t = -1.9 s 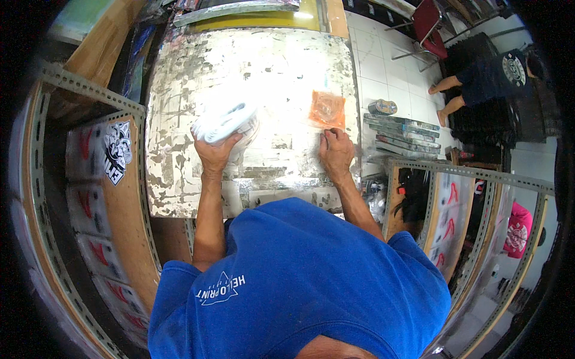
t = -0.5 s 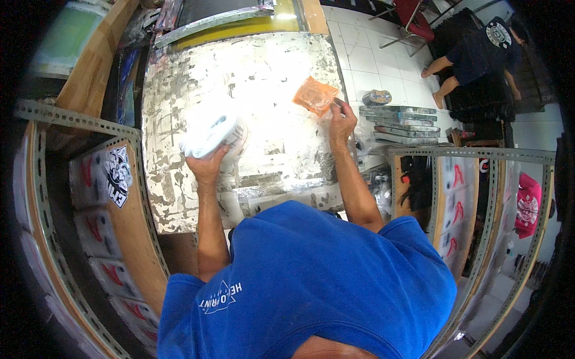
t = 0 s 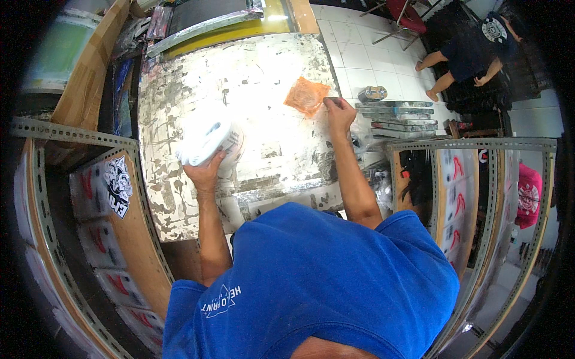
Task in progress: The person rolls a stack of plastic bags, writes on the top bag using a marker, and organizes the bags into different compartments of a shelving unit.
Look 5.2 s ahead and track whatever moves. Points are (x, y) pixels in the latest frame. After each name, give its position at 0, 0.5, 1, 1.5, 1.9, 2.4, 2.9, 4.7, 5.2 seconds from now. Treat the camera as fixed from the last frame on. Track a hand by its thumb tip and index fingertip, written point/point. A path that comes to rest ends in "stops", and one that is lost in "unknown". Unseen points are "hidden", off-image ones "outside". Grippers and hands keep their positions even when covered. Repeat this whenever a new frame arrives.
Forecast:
rolled bundle of printed plastic bags: (210, 145) (210, 144) (209, 142) (210, 142) (215, 140) (217, 130) (221, 130) (219, 130) (219, 135)
orange packet of rubber bands: (306, 96) (280, 94) (268, 97) (267, 102) stops
thin rubber band: hidden hidden (286, 103) (312, 104) (237, 75) (182, 129) (185, 127) (227, 149) (223, 151)
left hand: (222, 150)/(204, 140) (223, 151)/(202, 141) (224, 152)/(205, 141) (225, 150)/(207, 141) (230, 151)/(199, 136) (232, 152)/(178, 129) (231, 151)/(190, 135) stops
right hand: (325, 100)/(328, 99) (296, 99)/(298, 93) (286, 102)/(287, 101) (316, 102)/(318, 102) (247, 71)/(247, 67) (185, 124)/(180, 120) (168, 107)/(178, 113) (270, 157)/(263, 134) (263, 177)/(243, 155)

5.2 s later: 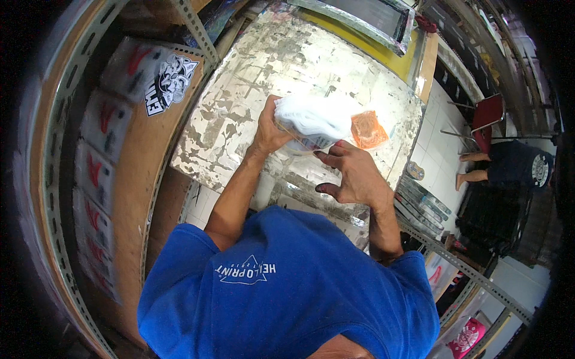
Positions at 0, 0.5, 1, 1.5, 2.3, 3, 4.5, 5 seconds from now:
rolled bundle of printed plastic bags: (313, 123) (318, 123) (297, 125) (297, 126) (298, 128) (307, 120) (317, 144) (320, 149)
thin rubber band: (307, 139) (322, 146) hidden hidden hidden (305, 118) hidden hidden
left hand: (308, 132)/(290, 102) (308, 142)/(290, 101) (301, 145)/(287, 108) (280, 121)/(278, 125) (277, 137)/(274, 110) (307, 135)/(291, 98) (330, 146)/(320, 112) (331, 143)/(312, 115)
right hand: (326, 187)/(322, 157) (356, 154)/(349, 137) (302, 150)/(292, 88) (294, 140)/(293, 110) (293, 140)/(295, 109) (316, 123)/(325, 95) (314, 126)/(328, 100) (338, 168)/(351, 118)

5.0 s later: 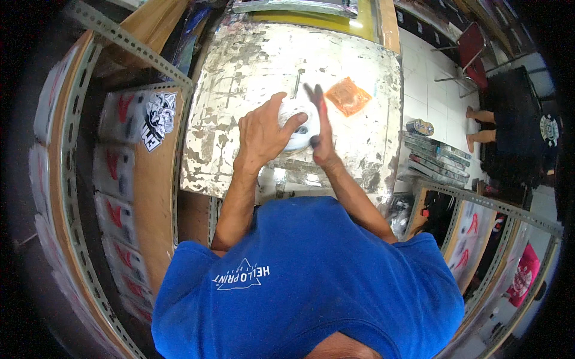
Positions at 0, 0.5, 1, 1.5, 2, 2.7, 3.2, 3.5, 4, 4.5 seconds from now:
rolled bundle of printed plastic bags: (298, 126) (287, 128) (293, 125) (281, 124) (279, 125) (278, 129) (303, 112) (304, 103) (259, 193) (240, 262)
thin rubber band: hidden hidden hidden hidden hidden hidden hidden hidden (252, 199) (235, 276)
left hand: (305, 116)/(282, 99) (279, 156)/(256, 105) (290, 159)/(266, 110) (279, 144)/(262, 115) (268, 132)/(262, 113) (266, 124)/(264, 125) (302, 154)/(271, 106) (304, 142)/(276, 103) (256, 213)/(244, 201) (239, 287)/(234, 277)
right hand: (317, 136)/(319, 88) (288, 155)/(305, 104) (294, 152)/(305, 109) (275, 154)/(263, 127) (276, 139)/(264, 116) (276, 138)/(265, 116) (328, 139)/(367, 77) (306, 138)/(305, 111) (276, 194)/(266, 183) (246, 269)/(232, 258)

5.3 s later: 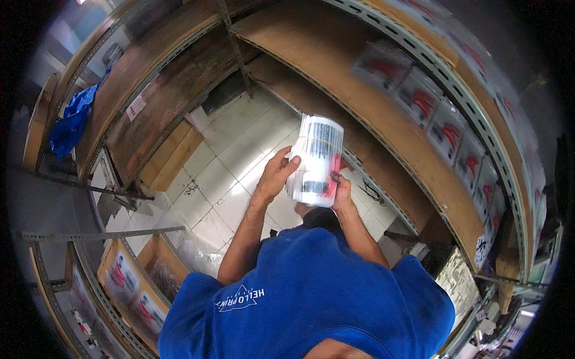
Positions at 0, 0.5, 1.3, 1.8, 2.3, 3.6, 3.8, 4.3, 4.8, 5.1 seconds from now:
rolled bundle of printed plastic bags: (316, 161) (307, 78) (316, 50) (320, 51) (333, 57) stops
thin rubber band: (317, 154) (310, 86) hidden hidden hidden hidden hidden hidden hidden hidden
left hand: (300, 159)/(294, 150) (297, 128)/(286, 83) (296, 75)/(302, 55) (296, 77)/(296, 58) (279, 101)/(268, 85) (426, 204)/(433, 199) (425, 196)/(431, 188) (428, 188)/(429, 179) stops
right hand: (332, 174)/(319, 165) (316, 106)/(311, 102) (314, 61)/(319, 68) (317, 64)/(332, 77) (353, 146)/(369, 146) (414, 258)/(409, 262) (463, 250)/(464, 254) (481, 231)/(483, 245) (476, 218)/(477, 228) (476, 219)/(479, 231)

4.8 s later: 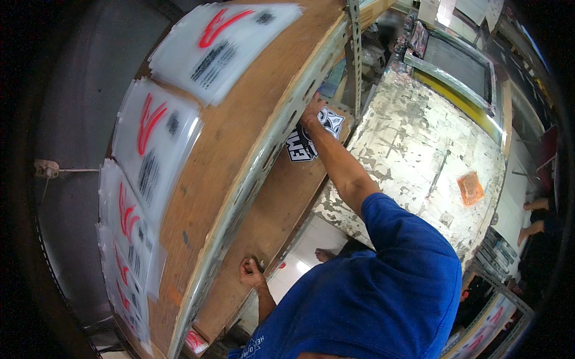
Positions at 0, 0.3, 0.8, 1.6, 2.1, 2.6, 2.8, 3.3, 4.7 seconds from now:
flat stack of printed plastic bags: hidden hidden hidden hidden (310, 168) (347, 223) (349, 232) (349, 219) (422, 211)
left hand: (252, 258)/(249, 259) (253, 259)/(248, 260) (253, 256)/(248, 259) (253, 254)/(246, 258) (307, 235)/(318, 216) (334, 233)/(330, 221) (330, 239)/(328, 226) (320, 224)/(314, 212) (385, 187)/(383, 177)
right hand: (286, 102)/(299, 89) (285, 107)/(300, 89) (277, 103)/(285, 90) (295, 94)/(294, 88) (338, 183)/(339, 175) (368, 233)/(395, 217) (373, 212)/(401, 188) (369, 206)/(383, 190) (443, 213)/(447, 204)

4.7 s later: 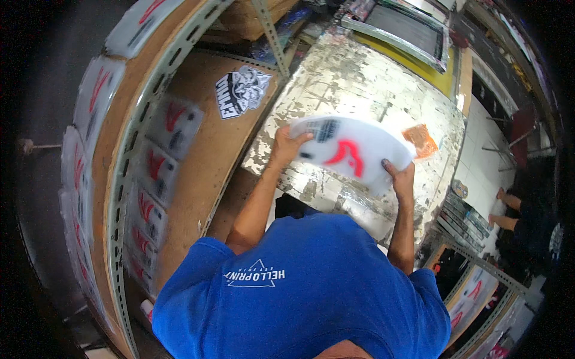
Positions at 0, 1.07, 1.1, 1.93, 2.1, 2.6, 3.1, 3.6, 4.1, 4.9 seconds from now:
flat stack of printed plastic bags: (349, 153) (351, 162) (350, 162) (366, 140) (366, 143) (376, 143) (394, 130) (387, 150) (390, 160) (389, 156)
left hand: (311, 136)/(310, 128) (300, 140)/(302, 134) (302, 140)/(304, 135) (317, 138)/(316, 133) (321, 141)/(320, 135) (342, 134)/(341, 134) (354, 115)/(352, 111) (353, 134)/(350, 132) (356, 160)/(360, 137) (350, 171)/(358, 153)
right hand: (383, 162)/(388, 152) (396, 169)/(412, 166) (391, 164)/(411, 164) (392, 172)/(410, 162) (388, 175)/(403, 164) (406, 156)/(407, 150) (415, 157)/(424, 151) (410, 171)/(414, 166) (412, 181)/(415, 177) (389, 181)/(398, 162)

